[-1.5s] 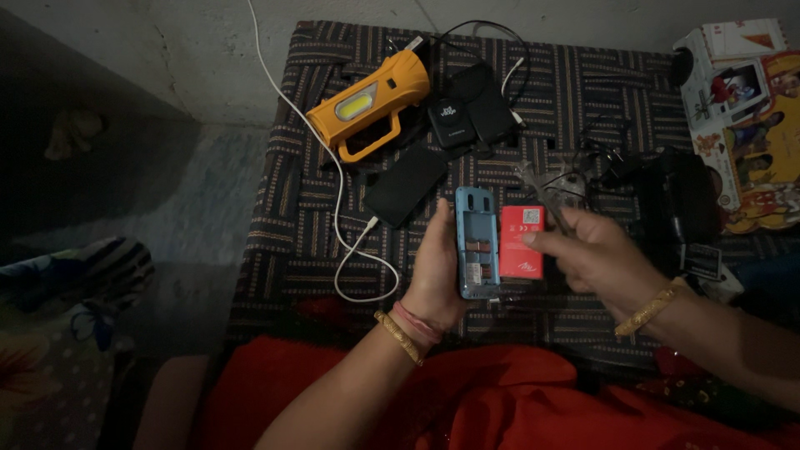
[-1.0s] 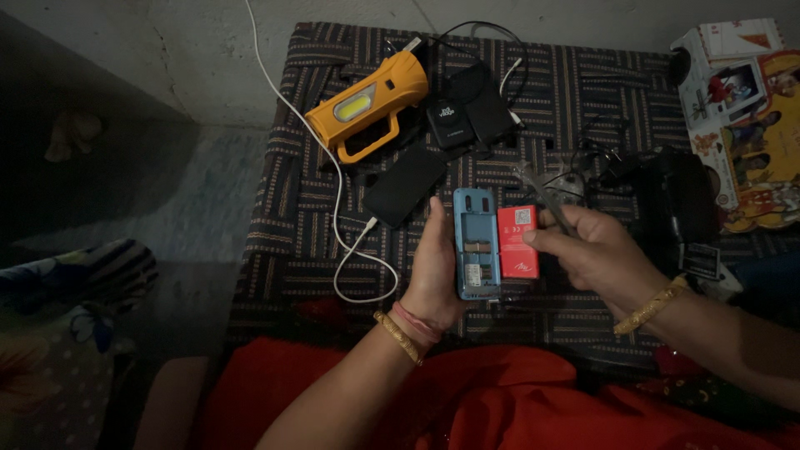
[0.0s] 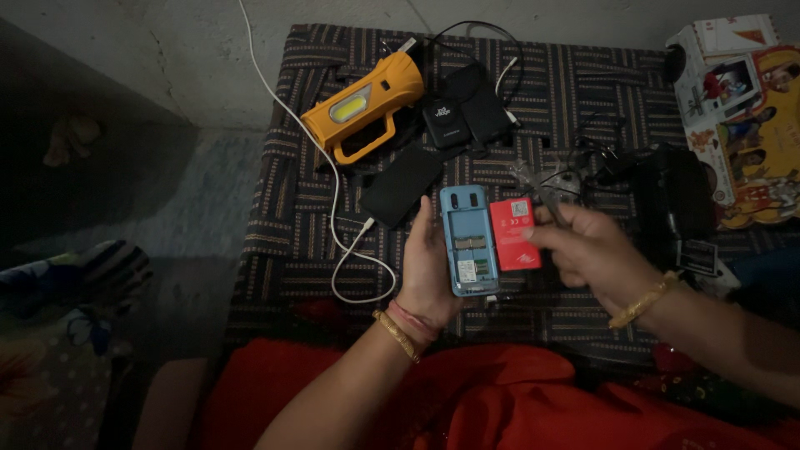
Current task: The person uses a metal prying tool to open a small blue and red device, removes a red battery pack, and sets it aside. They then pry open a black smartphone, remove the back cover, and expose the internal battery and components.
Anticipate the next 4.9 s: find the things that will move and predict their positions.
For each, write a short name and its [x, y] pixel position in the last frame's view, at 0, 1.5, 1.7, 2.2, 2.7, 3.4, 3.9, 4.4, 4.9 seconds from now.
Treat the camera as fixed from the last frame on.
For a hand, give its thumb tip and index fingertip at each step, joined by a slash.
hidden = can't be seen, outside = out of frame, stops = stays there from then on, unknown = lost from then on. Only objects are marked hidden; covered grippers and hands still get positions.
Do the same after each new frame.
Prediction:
red battery pack: [514, 234] [499, 244] stops
metal prying tool: [548, 202] [541, 224] [541, 226] [554, 218] [482, 250] [495, 227] [536, 204] [578, 226] [593, 214]
black phone with charging lead: [400, 186] [400, 186] [400, 186] [400, 186] [400, 186] [400, 186] [405, 171] [406, 183] [412, 187]
long white charging cable: [334, 207] [334, 207] [334, 207] [334, 207] [334, 207] [334, 207] [334, 207] [335, 172] [342, 177]
left hand: [420, 199]/[481, 202] [478, 210]/[485, 217] [477, 207]/[484, 214] [464, 195]/[479, 203] [420, 179]/[430, 180] [352, 131]/[364, 133] [401, 193]/[363, 163] [398, 215]/[359, 172] [410, 223]/[384, 202]
right hand: [528, 229]/[528, 228] [520, 239]/[518, 237] [526, 245]/[522, 246] [571, 209]/[544, 236] [497, 265]/[490, 277] [488, 233]/[497, 231] [516, 221]/[516, 228] [564, 224]/[557, 240] [574, 218]/[565, 233]

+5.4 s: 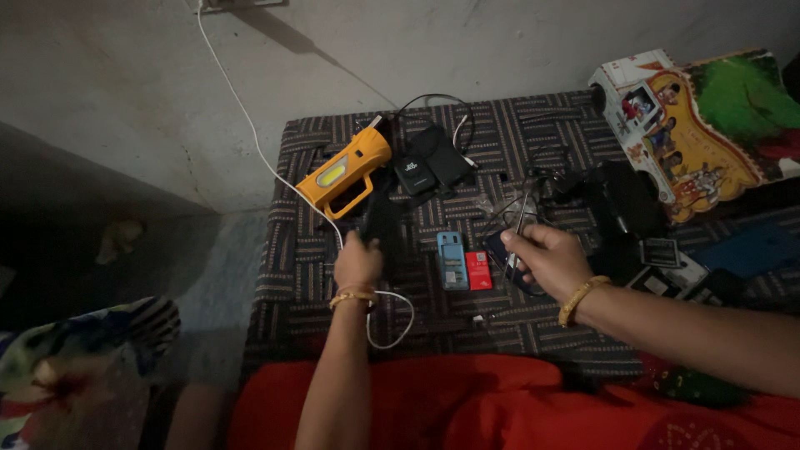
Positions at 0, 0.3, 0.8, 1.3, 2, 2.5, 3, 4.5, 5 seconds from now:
metal prying tool: [518, 233] [504, 237] [508, 246] [518, 255] [518, 262] [486, 175] [467, 165] [494, 235] [534, 175]
black smartphone: [441, 156] [441, 156] [441, 156] [441, 156] [441, 156] [441, 156] [442, 153] [432, 247] [443, 249]
left hand: [376, 240]/[361, 239] [362, 245]/[342, 239] [379, 237]/[343, 231] [395, 241]/[357, 216] [440, 265]/[417, 252] [435, 247]/[416, 238] [434, 227]/[422, 224] [407, 229]/[465, 226] [446, 242]/[467, 227]
right hand: [504, 236]/[506, 253] [492, 238]/[495, 253] [498, 246]/[500, 261] [509, 251]/[511, 268] [509, 260]/[510, 275] [486, 185]/[486, 189] [450, 182]/[471, 177] [496, 233]/[487, 250] [556, 147]/[533, 169]

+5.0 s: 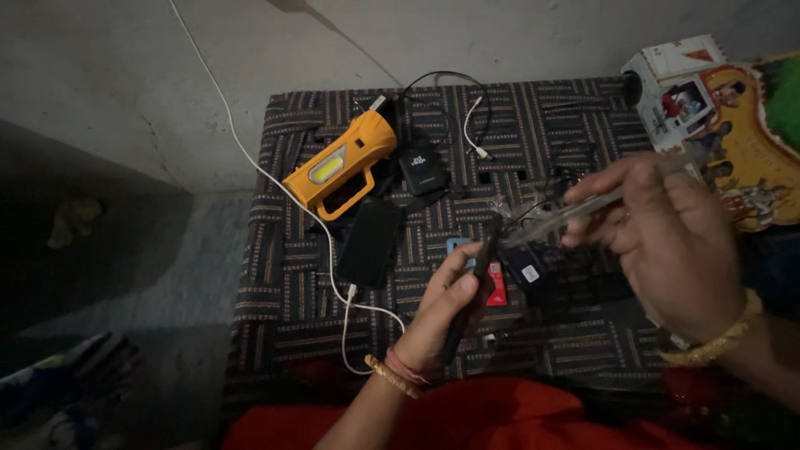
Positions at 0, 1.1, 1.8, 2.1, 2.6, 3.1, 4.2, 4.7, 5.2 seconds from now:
metal prying tool: [598, 202] [551, 250] [554, 266] [552, 269] [553, 270] [553, 270] [559, 276] [558, 293] [559, 302]
black smartphone: [472, 290] [485, 298] [480, 300] [480, 301] [481, 303] [483, 304] [496, 352] [496, 365] [493, 375]
left hand: [472, 274]/[491, 249] [492, 278]/[469, 267] [498, 295]/[468, 267] [497, 295]/[469, 271] [496, 297]/[466, 270] [499, 302]/[468, 279] [514, 358]/[487, 325] [519, 379]/[483, 345] [520, 385]/[481, 357]
right hand: [634, 170]/[595, 193] [539, 262]/[522, 249] [541, 295]/[516, 274] [540, 301]/[512, 281] [539, 301]/[513, 286] [543, 307]/[518, 287] [545, 309]/[511, 282] [541, 328]/[504, 297] [540, 345]/[506, 307]

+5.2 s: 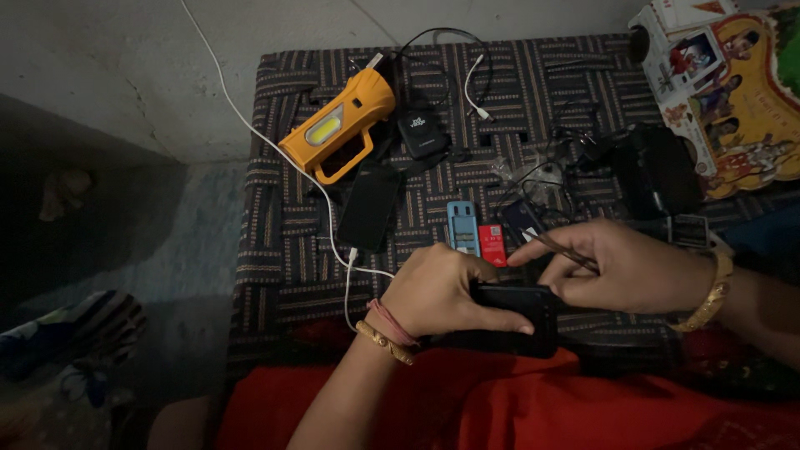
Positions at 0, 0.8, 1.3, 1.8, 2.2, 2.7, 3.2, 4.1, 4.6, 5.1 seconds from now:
metal prying tool: [562, 251] [559, 254] [568, 240] [552, 205] [562, 210] [566, 204] [573, 199] [565, 208] [549, 210] [558, 227]
black smartphone: [498, 319] [497, 321] [505, 312] [485, 259] [491, 270] [503, 271] [506, 271] [507, 273] [505, 277] [515, 293]
left hand: [523, 331]/[484, 308] [524, 334]/[485, 314] [524, 318]/[488, 299] [483, 217]/[493, 239] [484, 222]/[505, 247] [530, 270]/[515, 231] [532, 270]/[512, 231] [514, 259]/[518, 236] [493, 255]/[538, 264] [497, 254]/[555, 268]
right hand: [542, 294]/[508, 259] [540, 296]/[509, 265] [551, 274]/[530, 258] [543, 228]/[535, 238] [526, 235]/[512, 193] [539, 238]/[517, 200] [547, 241]/[525, 203] [531, 242]/[520, 212] [521, 256]/[525, 216] [530, 256]/[531, 222]

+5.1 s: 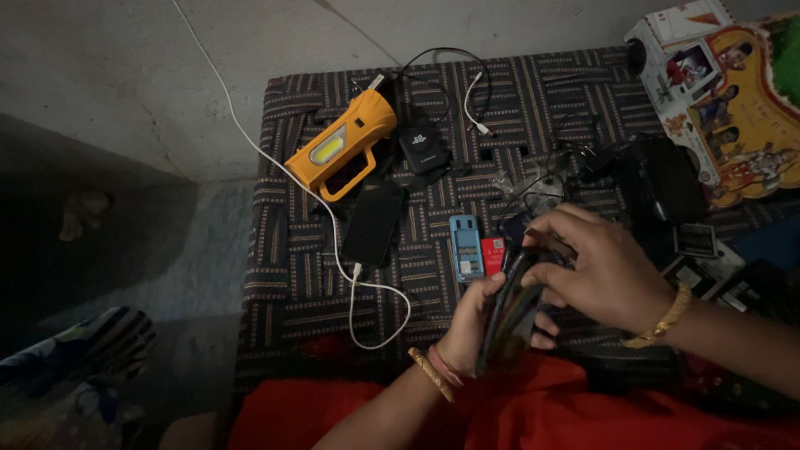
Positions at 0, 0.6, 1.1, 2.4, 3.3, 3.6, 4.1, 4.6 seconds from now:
metal prying tool: [552, 244] [548, 247] [549, 242] [515, 268] [542, 253] [550, 251] [537, 262] [549, 269]
black smartphone: [514, 309] [511, 311] [513, 312] [465, 264] [482, 265] [483, 267] [467, 259] [457, 253]
left hand: [495, 270]/[553, 283] [484, 265]/[544, 279] [486, 265]/[548, 274] [421, 238]/[488, 241] [448, 239]/[474, 230] [475, 248]/[464, 236] [455, 237]/[444, 234] [437, 229]/[436, 235]
right hand: [527, 272]/[527, 238] [508, 284]/[504, 240] [517, 279]/[516, 247] [485, 308]/[479, 255] [506, 285]/[491, 256] [518, 282]/[502, 261] [526, 296]/[511, 267] [528, 289]/[519, 261]

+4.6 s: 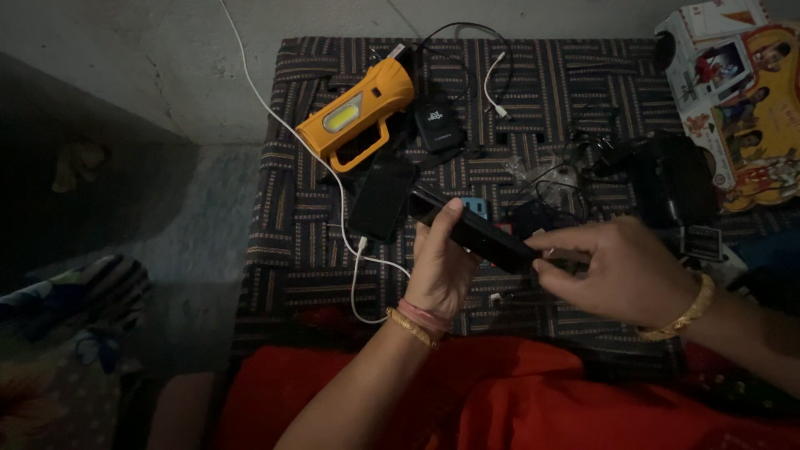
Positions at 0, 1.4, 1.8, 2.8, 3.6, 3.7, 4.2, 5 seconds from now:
metal prying tool: [565, 255] [566, 266] [550, 273] [553, 269] [555, 238] [570, 241] [582, 245] [621, 176]
black smartphone: [474, 231] [479, 228] [475, 230] [470, 242] [476, 245] [477, 248] [477, 259] [443, 240]
dark smartphone back cover: hidden hidden hidden [493, 228] [497, 212] [508, 207] [514, 204] [574, 192]
left hand: [457, 204]/[453, 211] [456, 207]/[454, 213] [452, 216]/[454, 188] [460, 225]/[450, 181] [468, 251]/[467, 247] [463, 253]/[455, 260] [455, 229]/[492, 214] [394, 194]/[429, 198]
right hand: [542, 273]/[534, 244] [532, 262]/[537, 241] [522, 280]/[510, 242] [524, 263]/[518, 234] [530, 247]/[531, 223] [539, 238]/[542, 214] [547, 231]/[553, 207] [595, 205]/[605, 200]

